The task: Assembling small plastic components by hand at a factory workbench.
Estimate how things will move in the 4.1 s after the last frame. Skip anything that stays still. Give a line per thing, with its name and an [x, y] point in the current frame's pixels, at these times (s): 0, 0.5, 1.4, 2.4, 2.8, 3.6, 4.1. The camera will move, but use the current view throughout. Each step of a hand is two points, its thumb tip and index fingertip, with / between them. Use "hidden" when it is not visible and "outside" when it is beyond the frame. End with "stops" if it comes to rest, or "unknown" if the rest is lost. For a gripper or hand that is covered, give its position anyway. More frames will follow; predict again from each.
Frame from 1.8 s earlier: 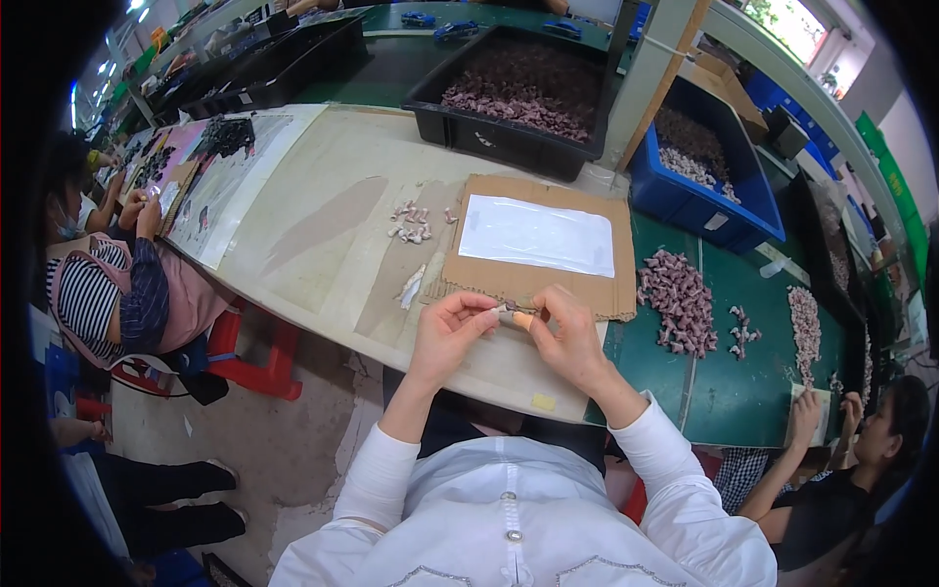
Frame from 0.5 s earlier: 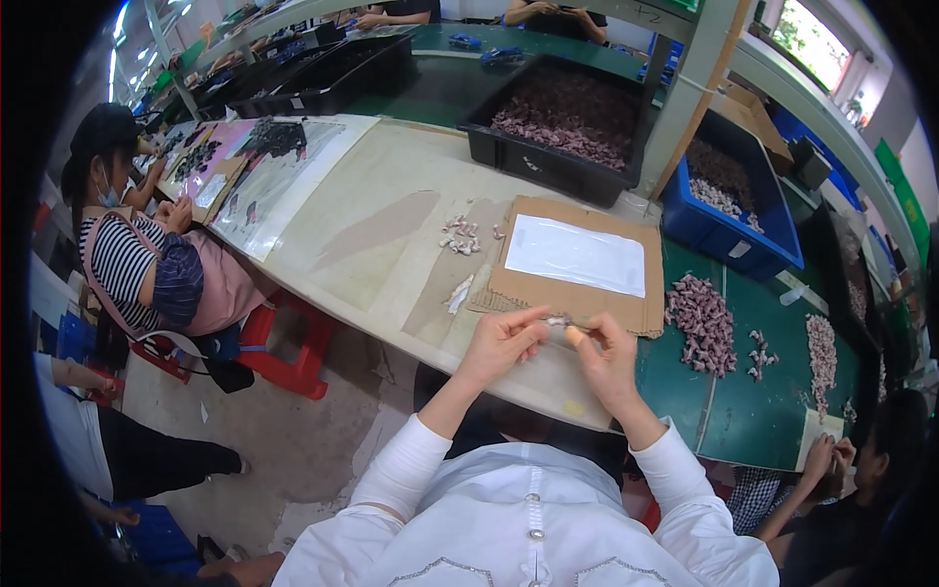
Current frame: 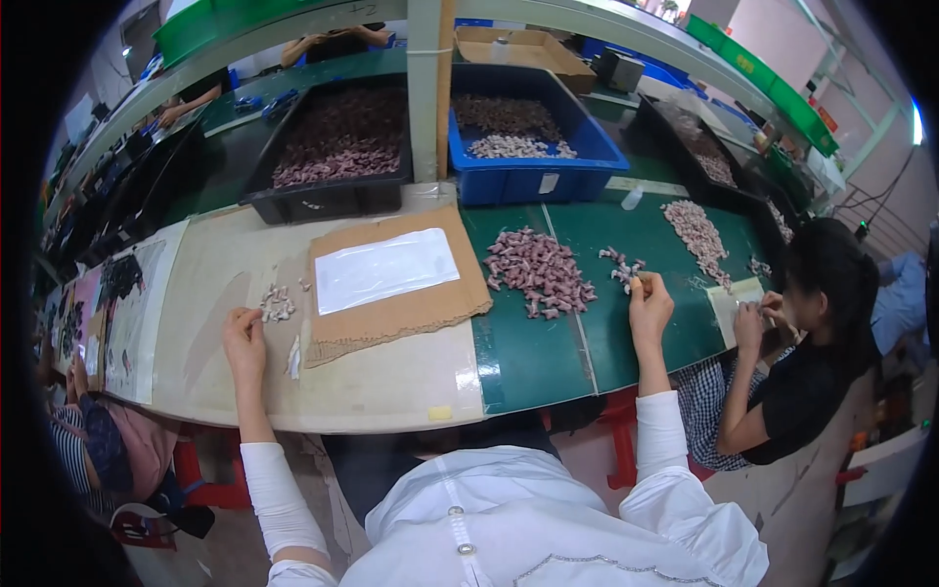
small purple plastic part: hidden hidden [575, 319] [384, 270] [381, 268] [369, 345] [371, 349]
left hand: [254, 325]/[255, 307] [265, 325]/[264, 307] [367, 366]/[367, 350] [370, 367]/[373, 354] [364, 359]/[364, 351] stops
right hand: [637, 279]/[639, 277] [599, 307]/[600, 299] [576, 327]/[577, 317] [401, 268]/[391, 262] [395, 269]/[388, 261] [388, 344]/[383, 331] [390, 353]/[392, 344]

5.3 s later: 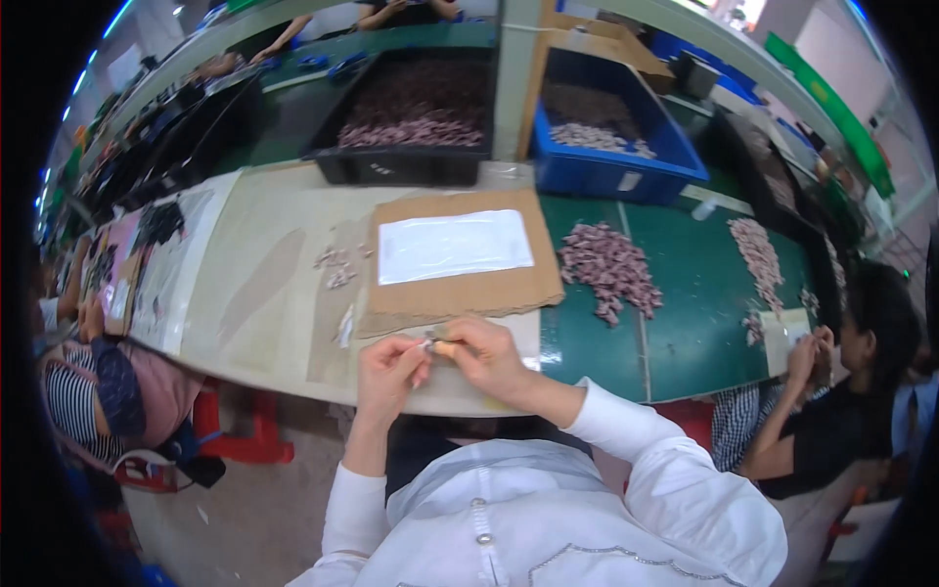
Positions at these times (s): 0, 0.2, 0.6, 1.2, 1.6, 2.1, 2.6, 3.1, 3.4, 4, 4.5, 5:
small white plastic part: [424, 345] [441, 342] [677, 273] [685, 274] stops
small purple plastic part: [431, 339] [449, 336] [684, 277] stops
small white plastic part: hidden hidden hidden hidden [343, 277] [430, 312] [434, 312] [431, 316] [427, 317] [428, 321] [430, 326] [429, 338]
small purple plastic part: hidden hidden hidden hidden [605, 326] [489, 248] [463, 238] [455, 286] [439, 309] [434, 314] [436, 322] [436, 334]
left hand: [426, 349]/[429, 346] [432, 345]/[437, 339] [412, 324]/[422, 317] [351, 279]/[347, 268] [342, 287]/[339, 273] [429, 321]/[431, 306] [432, 323]/[435, 313] [424, 325]/[433, 317] [418, 322]/[423, 323] [419, 323]/[423, 321] [419, 325]/[428, 321] [415, 333]/[422, 342]
right hand: [455, 344]/[456, 340] [466, 344]/[466, 339] [689, 277]/[692, 275] [623, 320]/[631, 319] [603, 333]/[613, 330] [504, 253]/[499, 241] [475, 242]/[470, 236] [466, 291]/[466, 279] [454, 312]/[453, 299] [455, 320]/[457, 309] [460, 330]/[461, 323] [462, 343]/[452, 338]

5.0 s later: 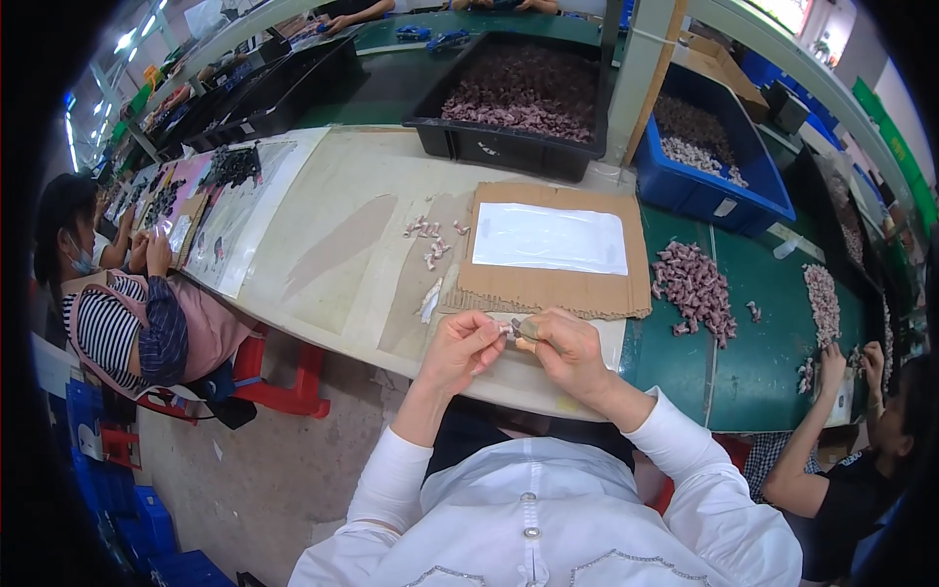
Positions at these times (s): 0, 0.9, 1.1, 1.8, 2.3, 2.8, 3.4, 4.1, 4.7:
small white plastic part: [506, 330] [751, 326] [754, 323] hidden hidden hidden hidden hidden hidden
small purple plastic part: [515, 327] [756, 333] [759, 329] hidden hidden hidden hidden hidden hidden
small white plastic part: hidden hidden hidden [488, 319] [524, 331] [521, 327] [515, 321] stops
small purple plastic part: hidden hidden hidden hidden [655, 315] [570, 252] [550, 234] [526, 314] [526, 319]
left hand: [493, 323]/[498, 333] [406, 254]/[401, 244] [419, 255]/[415, 249] [479, 307]/[482, 303] [517, 333]/[519, 324] [514, 330]/[514, 321] stops
right hand: [538, 341]/[532, 334] [753, 336]/[758, 333] [763, 333]/[767, 334] [682, 343]/[673, 323] [666, 324]/[665, 311] [584, 258]/[581, 252] [564, 240]/[561, 234] [542, 322]/[544, 310] [540, 328]/[550, 321]

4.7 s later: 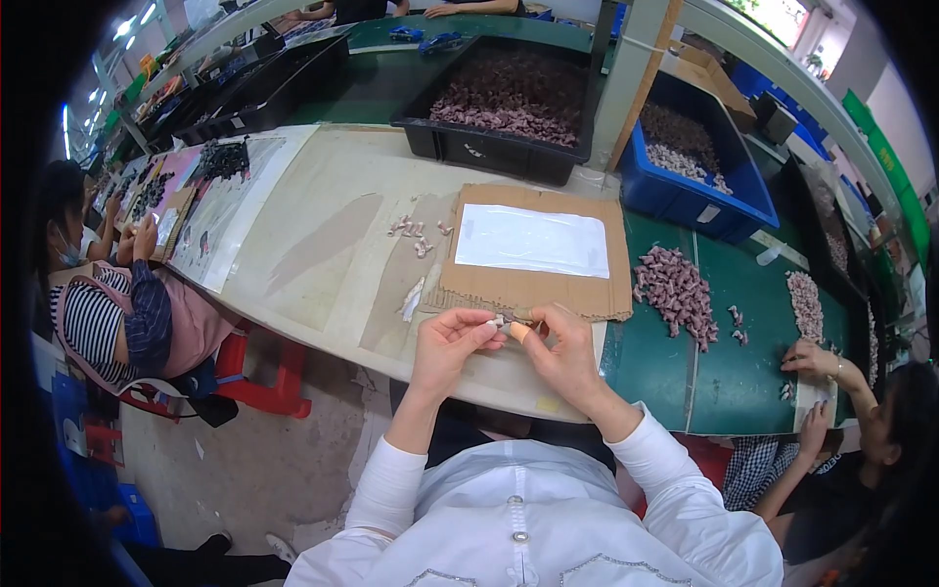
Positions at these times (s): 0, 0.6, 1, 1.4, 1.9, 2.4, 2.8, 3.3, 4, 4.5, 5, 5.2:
small white plastic part: [496, 321] [500, 335] [502, 331] [701, 313] hidden hidden hidden hidden hidden hidden hidden hidden
small purple plastic part: [506, 320] [508, 332] [511, 328] [707, 317] hidden hidden hidden hidden hidden hidden hidden hidden
small white plastic part: hidden hidden hidden hidden hidden hidden [416, 258] [463, 298] [485, 301] stops
small purple plastic part: hidden hidden hidden hidden hidden hidden [679, 351] [602, 298] [535, 234] [506, 298] [501, 303] [501, 304]
left hand: [488, 326]/[493, 314] [492, 336]/[503, 331] [496, 335]/[507, 330] [426, 289]/[432, 290] [408, 252]/[413, 237] [406, 248]/[408, 242] [405, 267]/[413, 253] [461, 296]/[462, 292] [475, 306]/[481, 301] [484, 309]/[488, 300] stops
right hand: [520, 328]/[529, 322] [530, 344]/[529, 341] [529, 342]/[532, 339] [710, 322]/[713, 322] [741, 338]/[749, 340] [670, 364]/[675, 356] [677, 365]/[680, 356] [613, 305]/[612, 295] [547, 240]/[544, 235] [520, 302]/[521, 293] [515, 309]/[519, 303] [517, 310]/[525, 306]

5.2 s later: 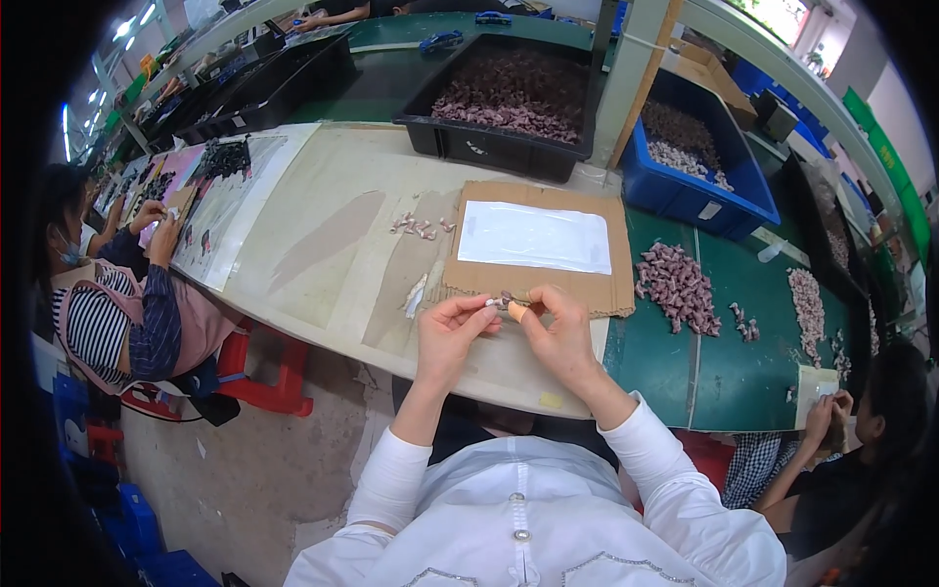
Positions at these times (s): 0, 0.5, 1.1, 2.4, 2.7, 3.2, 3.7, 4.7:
small white plastic part: [493, 302] [492, 314] [490, 322] hidden hidden hidden hidden hidden
small purple plastic part: [503, 301] [500, 312] [499, 321] hidden hidden hidden hidden hidden
small white plastic part: hidden hidden hidden hidden [445, 261] [476, 295] [484, 293] [485, 302]
small purple plastic part: hidden hidden hidden hidden [665, 319] [607, 268] [533, 239] [497, 296]
left hand: [488, 309]/[490, 297] [482, 317]/[492, 307] [479, 323]/[485, 325] [417, 239]/[416, 230] [438, 264]/[445, 249] [461, 293]/[469, 286] [474, 298]/[477, 289] [486, 313]/[484, 298]
right hand: [520, 307]/[527, 302] [524, 322]/[527, 316] [520, 333]/[521, 334] [715, 325]/[719, 325] [664, 327]/[671, 325] [613, 278]/[614, 263] [546, 243]/[541, 236] [513, 298]/[511, 288]

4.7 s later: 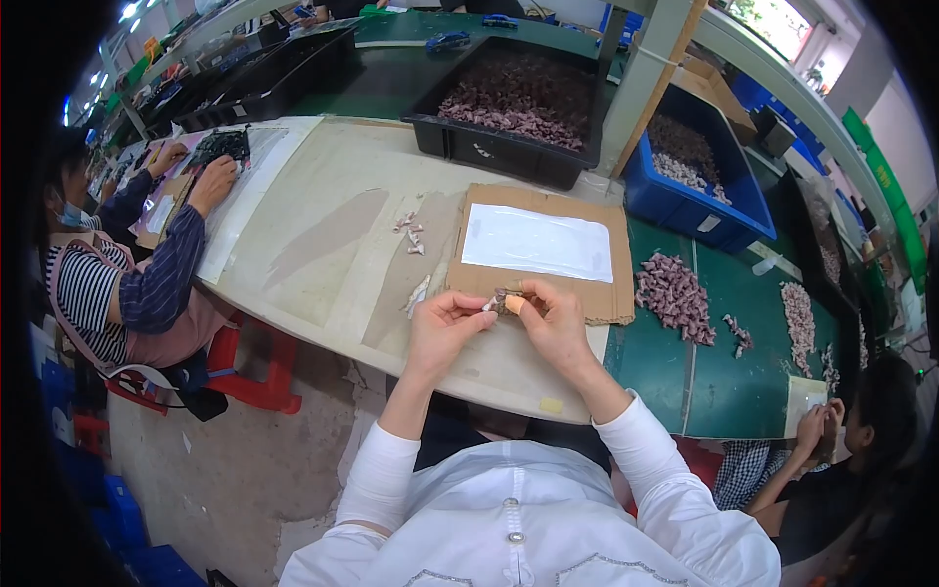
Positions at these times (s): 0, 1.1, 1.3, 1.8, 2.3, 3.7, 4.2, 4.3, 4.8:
small purple plastic part: [500, 299] [484, 318] [490, 307] [492, 309] [496, 314] hidden hidden hidden hidden
small white plastic part: hidden hidden hidden hidden hidden [438, 278] [466, 308] stops
small purple plastic part: hidden hidden hidden hidden hidden hidden hidden [683, 349] [657, 342]
left hand: [490, 316]/[487, 301] [474, 313]/[488, 314] [474, 308]/[484, 303] [473, 315]/[483, 304] [480, 315]/[492, 310] [444, 286]/[443, 271] [462, 296]/[469, 296] [465, 298]/[470, 298] [464, 305]/[466, 301]
right hand: [516, 302]/[514, 292] [490, 333]/[493, 328] [499, 323]/[505, 313] [507, 319]/[510, 312] [505, 320]/[508, 325] [692, 348]/[703, 326] [682, 364]/[687, 345] [683, 365]/[685, 344] [652, 348]/[662, 341]

